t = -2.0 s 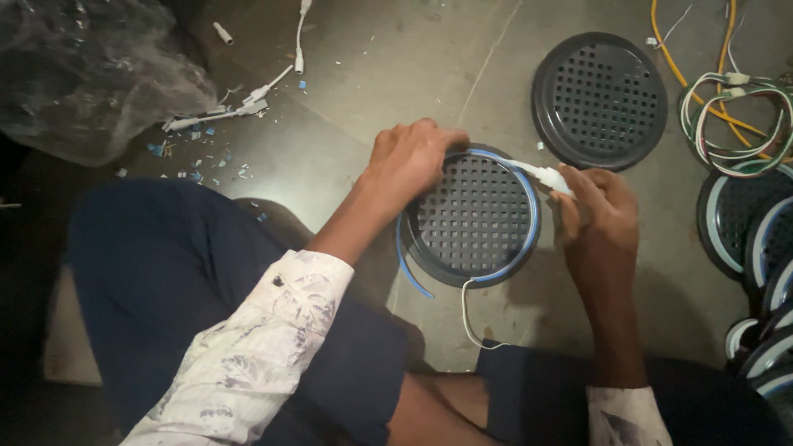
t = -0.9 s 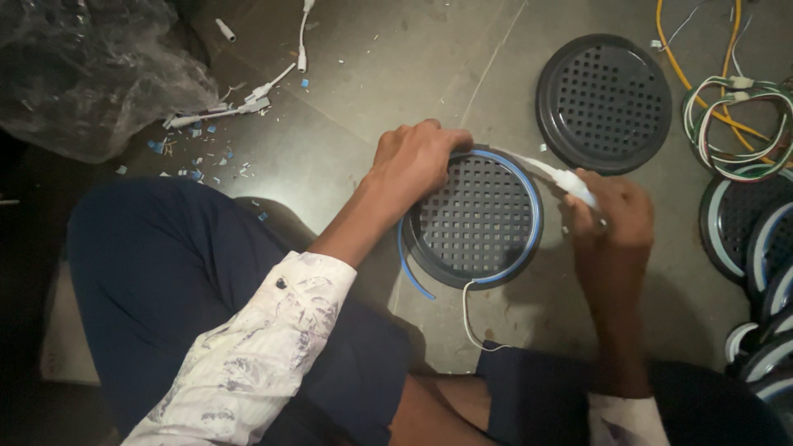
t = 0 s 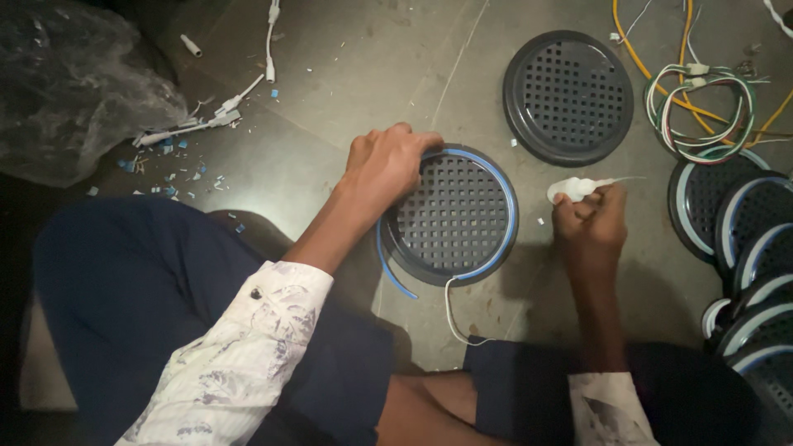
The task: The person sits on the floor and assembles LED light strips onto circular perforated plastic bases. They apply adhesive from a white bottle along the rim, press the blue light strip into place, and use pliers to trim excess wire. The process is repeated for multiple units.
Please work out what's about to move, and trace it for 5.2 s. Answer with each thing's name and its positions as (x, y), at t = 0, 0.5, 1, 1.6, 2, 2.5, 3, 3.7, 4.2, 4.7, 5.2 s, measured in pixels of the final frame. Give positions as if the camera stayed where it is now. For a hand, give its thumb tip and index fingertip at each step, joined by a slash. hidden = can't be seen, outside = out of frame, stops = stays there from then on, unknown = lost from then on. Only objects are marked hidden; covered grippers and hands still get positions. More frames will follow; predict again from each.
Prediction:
blue LED strip with white lead: (512, 218) (517, 212) (487, 255) (489, 259) (487, 259) (456, 277) stops
white glue bottle: (571, 191) (574, 187) (574, 187) (574, 187) (574, 187) (574, 187) (574, 187) (574, 190) (558, 176) (533, 182) (525, 176)
left hand: (412, 160)/(438, 143) (412, 179)/(442, 140) (426, 181)/(460, 157) (403, 160)/(406, 148) (408, 161)/(388, 153) (412, 144)/(427, 136) (409, 155)/(442, 139) (406, 163)/(440, 143) stops
right hand: (561, 197)/(587, 189) (526, 225)/(533, 234) (485, 248)/(488, 281) (509, 217)/(505, 193) (503, 223)/(507, 197) (504, 222)/(505, 203) (497, 212)/(498, 184) (555, 193)/(565, 177) (543, 188)/(568, 164) (527, 194)/(542, 167) (525, 191)/(537, 166)

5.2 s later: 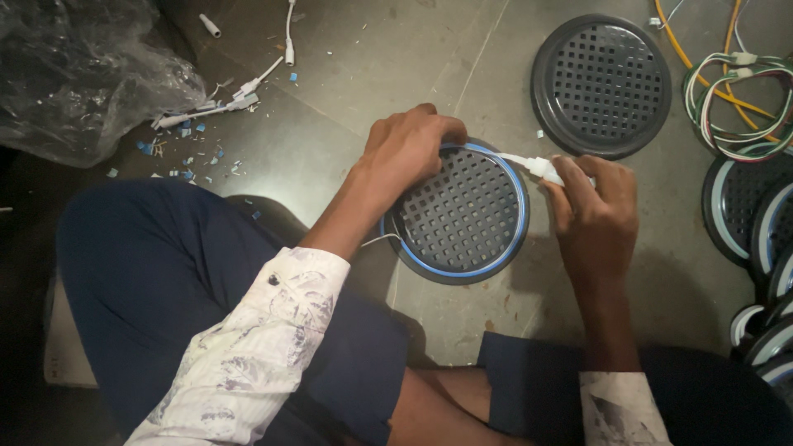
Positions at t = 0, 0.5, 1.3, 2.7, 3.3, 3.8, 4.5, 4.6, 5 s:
blue LED strip with white lead: (475, 273) (475, 271) (471, 271) (469, 268) (412, 263) (411, 264) stops
white glue bottle: (549, 171) (554, 171) (607, 177) (600, 177) stops
left hand: (430, 155)/(461, 137) (433, 155)/(461, 137) (432, 153)/(462, 138) (430, 150)/(416, 144) (433, 154)/(461, 139) (434, 150)/(460, 141) (435, 147)/(459, 133) (434, 147)/(459, 135) (447, 150)/(469, 144)
right hand: (547, 186)/(561, 161) (552, 188)/(568, 163) (590, 182)/(612, 176) (529, 207)/(534, 202) (530, 207)/(531, 198) (518, 198)/(511, 175) stops

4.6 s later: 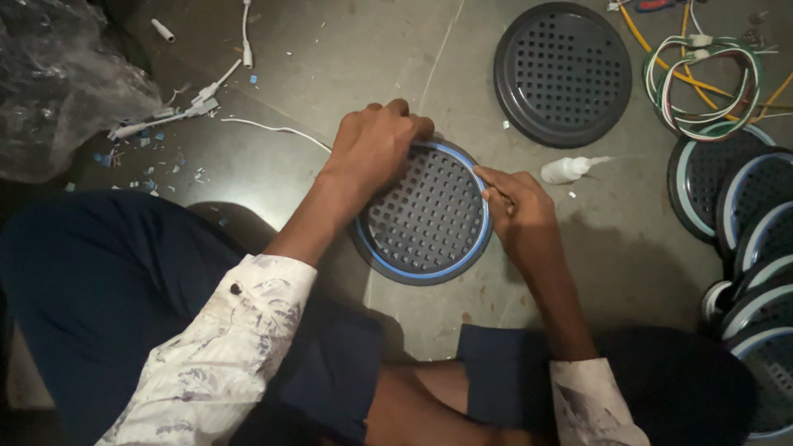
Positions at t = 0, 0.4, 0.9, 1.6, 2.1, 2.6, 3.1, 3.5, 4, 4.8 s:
black perforated round base: (421, 212) (420, 214) (422, 214) (420, 219) (420, 218) (423, 213) (424, 211) (435, 216) (436, 220) (432, 224)
blue LED strip with white lead: (383, 263) (380, 262) (382, 263) (377, 267) (378, 265) (382, 263) (384, 260) (394, 265) (396, 272) (395, 277)
white glue bottle: (564, 170) (564, 170) (564, 170) (564, 170) (564, 170) (564, 170) (564, 170) (564, 170) (569, 166) (517, 186)
left hand: (401, 148)/(425, 135) (413, 150)/(435, 143) (412, 150)/(435, 141) (408, 157)/(437, 141) (404, 157)/(436, 143) (410, 159)/(439, 139) (409, 180)/(442, 138) (409, 164)/(440, 144) (404, 162)/(436, 146) (399, 172)/(433, 150)
right hand: (487, 191)/(480, 169) (484, 192)/(478, 168) (483, 193)/(478, 165) (484, 192)/(475, 171) (481, 191)/(476, 169) (483, 194)/(480, 169) (478, 209)/(479, 163) (537, 214)/(555, 203) (558, 172)/(561, 169) (514, 204)/(523, 176)

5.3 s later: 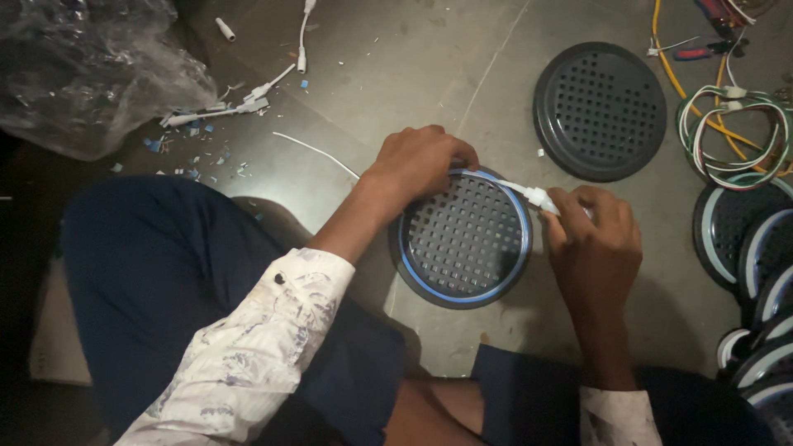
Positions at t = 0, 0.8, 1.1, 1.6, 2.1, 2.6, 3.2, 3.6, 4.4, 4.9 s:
blue LED strip with white lead: (421, 285) (423, 286) (421, 283) (421, 281) (422, 281) (420, 282) (421, 277) (390, 253) stops
white glue bottle: (543, 201) (580, 201) (620, 199) (610, 202) stops
left hand: (441, 185)/(471, 164) (441, 185)/(473, 163) (438, 184)/(473, 163) (441, 182)/(474, 163) (440, 183)/(476, 163) (434, 180)/(472, 165) (391, 216)/(373, 213) (409, 210)/(401, 196) (433, 172)/(444, 160) (429, 172)/(442, 166)
right hand: (545, 216)/(554, 193) (578, 218)/(595, 198) (609, 204)/(633, 191) (590, 215)/(625, 209) (547, 223)/(560, 228) (548, 221)/(557, 227) (522, 226)/(533, 217) (500, 260)/(518, 276) (517, 224)/(522, 208) (515, 224)/(522, 207)

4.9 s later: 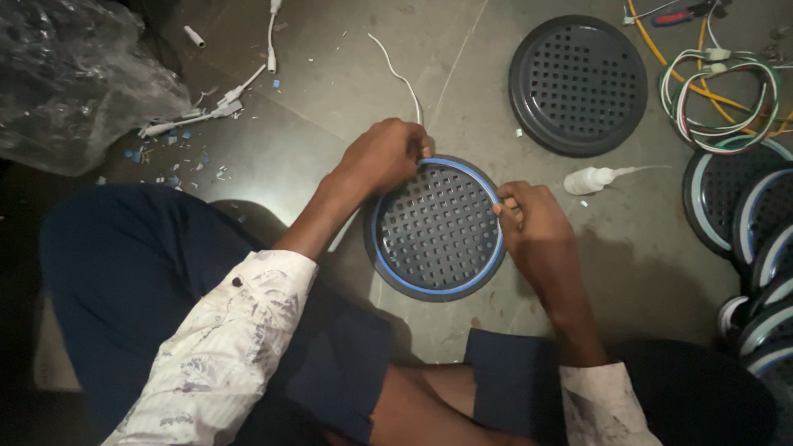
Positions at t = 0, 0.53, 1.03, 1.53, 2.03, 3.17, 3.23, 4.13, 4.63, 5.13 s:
black perforated round base: (436, 228) (436, 225) (432, 235) (431, 241) (426, 240) (436, 240) (434, 239) (434, 236) (433, 236) (428, 230)
blue LED strip with white lead: (375, 244) (375, 241) (378, 240) (375, 244) (473, 188) (379, 254) stops
red-handled wire cutter pliers: (689, 14) (689, 14) (689, 14) (689, 14) (671, 40) (548, 202) (539, 199) (516, 198) (524, 200) (499, 196)
left hand: (410, 163)/(422, 156) (418, 163)/(421, 154) (425, 173)/(425, 156) (424, 176)/(423, 162) (420, 176)/(419, 164) (428, 173)/(448, 162) (425, 175)/(447, 167) (442, 197)/(457, 182) (467, 187)/(470, 181) (485, 169)/(485, 165)
right hand: (497, 209)/(502, 191) (496, 209)/(501, 190) (500, 225)/(509, 208) (719, 66)/(727, 69) (673, 33)/(675, 49) (565, 247)/(568, 212) (553, 241)/(543, 211) (537, 227)/(509, 209) (538, 224)/(524, 191) (498, 220)/(498, 203)

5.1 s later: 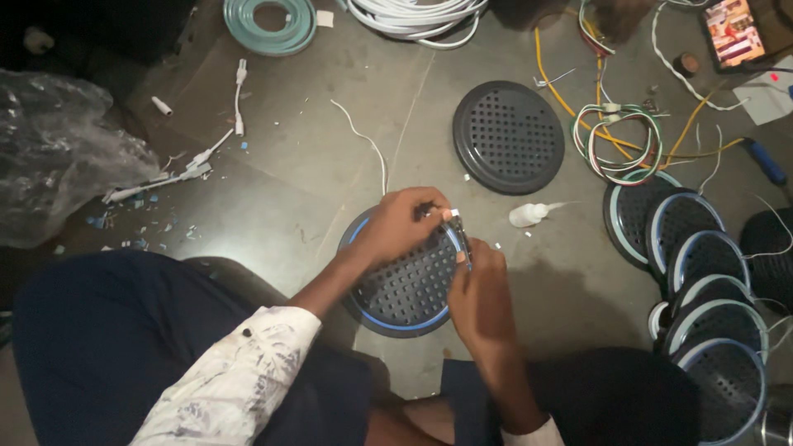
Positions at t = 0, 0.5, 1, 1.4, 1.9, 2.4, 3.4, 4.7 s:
left hand: (446, 215)/(445, 210) (447, 217)/(447, 215) (447, 222)/(446, 224) (444, 221)/(444, 228) (445, 222)/(443, 230) (440, 229)/(442, 235) stops
right hand: (462, 259)/(461, 243) (461, 255)/(464, 233) (457, 254)/(461, 226) (457, 248)/(458, 239) (452, 246)/(461, 244) (452, 250)/(457, 246) (448, 252)/(454, 245) (445, 244)/(462, 262)

